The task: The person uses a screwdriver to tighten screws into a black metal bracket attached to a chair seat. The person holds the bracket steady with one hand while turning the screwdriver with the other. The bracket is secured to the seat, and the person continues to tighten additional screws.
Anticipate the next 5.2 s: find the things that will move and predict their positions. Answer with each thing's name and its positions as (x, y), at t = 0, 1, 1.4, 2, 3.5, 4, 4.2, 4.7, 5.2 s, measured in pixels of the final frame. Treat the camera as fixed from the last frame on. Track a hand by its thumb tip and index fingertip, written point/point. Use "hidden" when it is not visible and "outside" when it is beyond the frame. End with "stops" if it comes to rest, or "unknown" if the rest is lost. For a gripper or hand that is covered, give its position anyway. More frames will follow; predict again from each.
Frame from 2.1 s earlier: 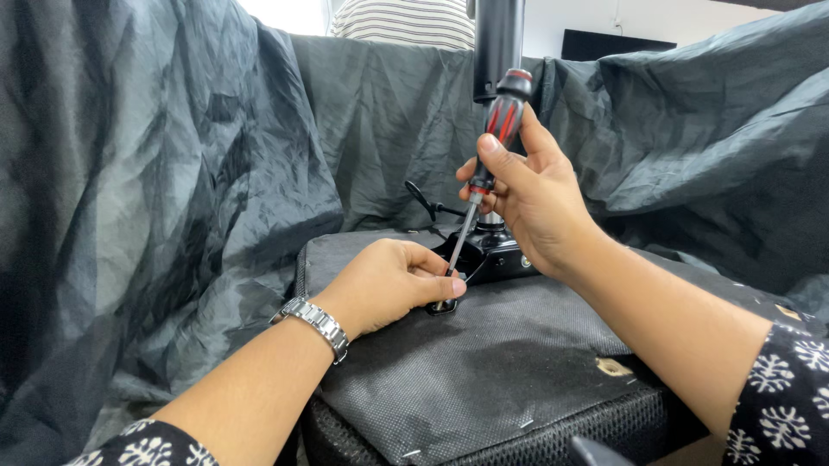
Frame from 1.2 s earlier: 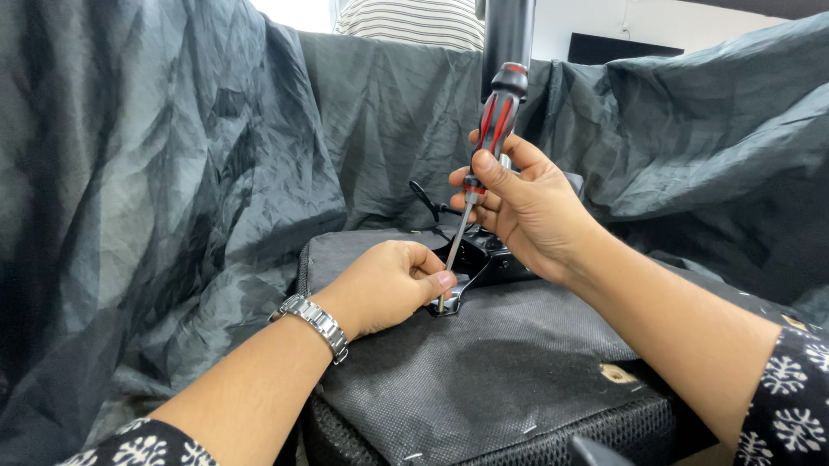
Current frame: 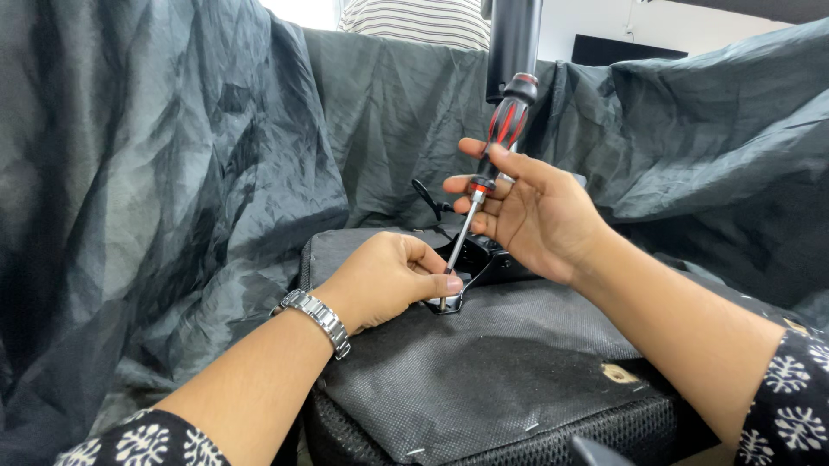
red and black screwdriver: (483, 179) (479, 178) (465, 171) (476, 177) (477, 176) (472, 172) stops
left hand: (456, 285)/(445, 283) (455, 271)/(449, 274) (453, 274)/(459, 275) (459, 282)/(452, 284) (457, 267)/(450, 272) (457, 271)/(454, 275) (457, 272)/(456, 276) (462, 278)/(446, 281) (466, 275)/(447, 278)
right hand: (501, 151)/(464, 149) (471, 162)/(469, 161) (476, 165)/(462, 151) (471, 172)/(461, 145) (470, 170)/(465, 155) (478, 165)/(457, 142) (476, 169)/(463, 154) (493, 163)/(467, 150) (471, 177)/(475, 145)

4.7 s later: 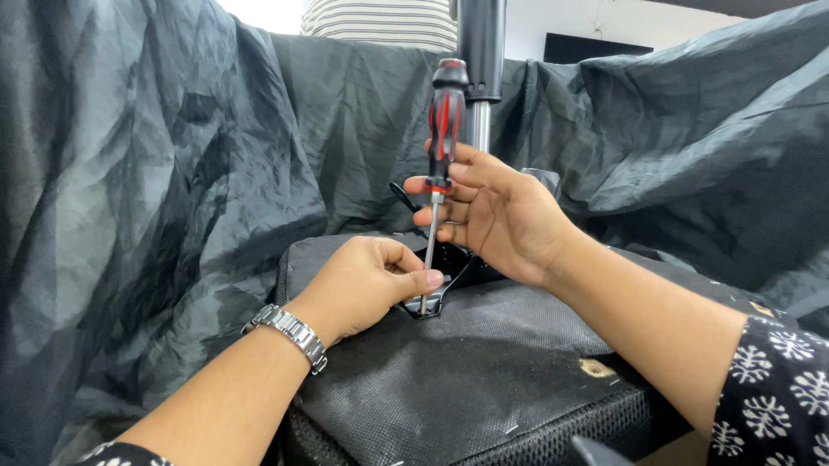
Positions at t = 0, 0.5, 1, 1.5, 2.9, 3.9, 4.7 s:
left hand: (437, 281)/(422, 284) (441, 278)/(424, 281) (435, 274)/(426, 279) (431, 273)/(433, 280) (435, 271)/(437, 277) (433, 270)/(427, 274) (430, 264)/(437, 270)
right hand: (460, 164)/(435, 151) (439, 179)/(443, 146) (440, 176)/(424, 153) (446, 168)/(423, 143) (436, 183)/(418, 149) (435, 181)/(414, 163) (436, 180)/(422, 166)

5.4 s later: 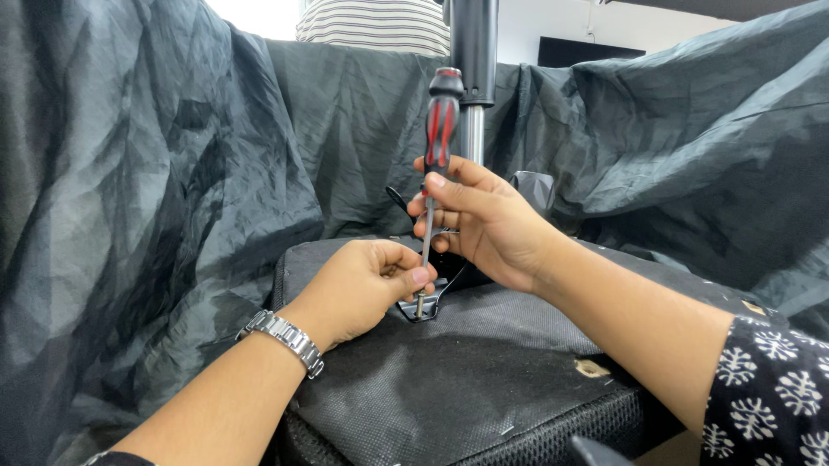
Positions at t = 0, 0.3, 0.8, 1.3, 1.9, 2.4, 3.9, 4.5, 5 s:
right hand: (434, 176)/(416, 168) (426, 182)/(410, 173) (448, 171)/(411, 167) (427, 192)/(403, 165) (446, 176)/(408, 167) (428, 190)/(408, 167) (454, 180)/(406, 178) (420, 188)/(424, 190) (445, 175)/(406, 175)

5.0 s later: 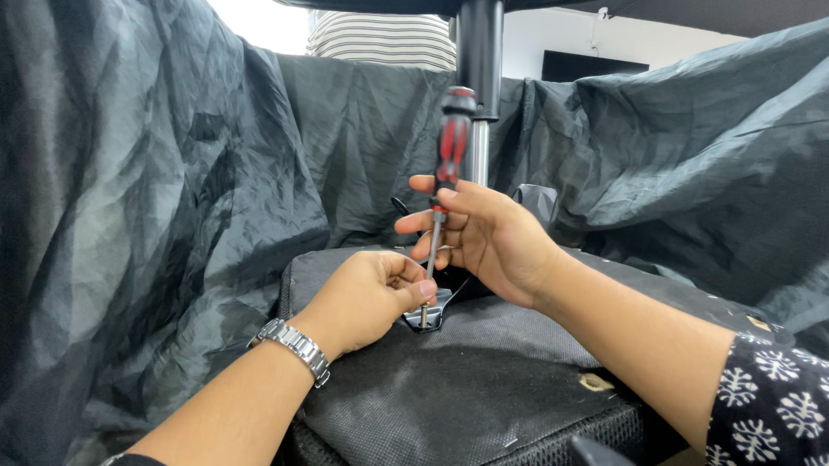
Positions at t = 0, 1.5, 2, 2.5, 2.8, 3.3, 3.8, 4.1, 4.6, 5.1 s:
left hand: (433, 288)/(428, 291) (434, 286)/(428, 284) (429, 278)/(440, 273) (437, 289)/(429, 285) (433, 287)/(436, 283) (430, 282)/(440, 278) (438, 292)/(430, 291) (432, 291)/(440, 294) (436, 292)/(431, 290) (433, 291)/(440, 287)
right hand: (453, 188)/(414, 187) (429, 198)/(430, 197) (428, 205)/(421, 199) (425, 210)/(447, 203) (452, 211)/(423, 190) (423, 208)/(431, 205) (431, 207)/(437, 203) (446, 197)/(428, 203) (428, 206)/(445, 204) (457, 201)/(421, 191)

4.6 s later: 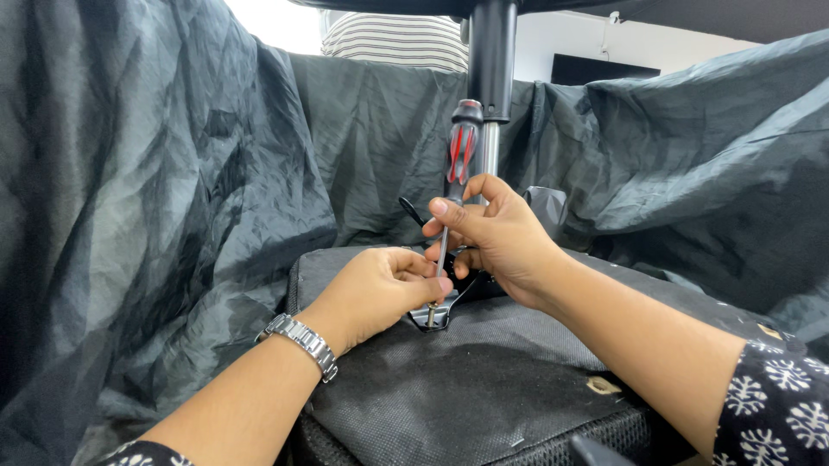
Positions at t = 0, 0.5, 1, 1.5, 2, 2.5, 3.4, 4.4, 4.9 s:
right hand: (438, 201)/(454, 200) (467, 197)/(431, 186) (437, 202)/(450, 193) (460, 188)/(436, 189) (437, 197)/(448, 193) (461, 197)/(423, 195) (451, 190)/(434, 199) (452, 192)/(437, 191) (442, 194)/(448, 195)

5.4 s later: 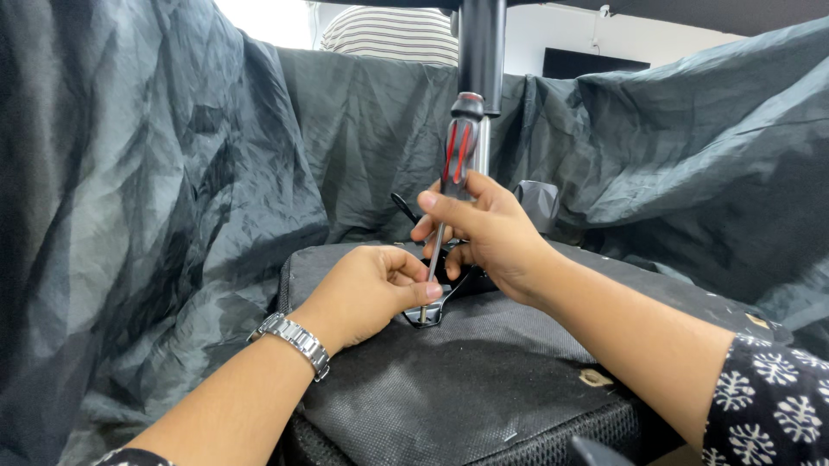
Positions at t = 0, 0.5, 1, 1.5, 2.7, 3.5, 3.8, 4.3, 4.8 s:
left hand: (440, 292)/(427, 288) (433, 285)/(437, 284) (435, 292)/(424, 285) (430, 283)/(438, 284) (430, 280)/(443, 277) (426, 277)/(436, 276) (426, 268)/(437, 269) (427, 282)/(435, 280) (424, 281)/(439, 282)

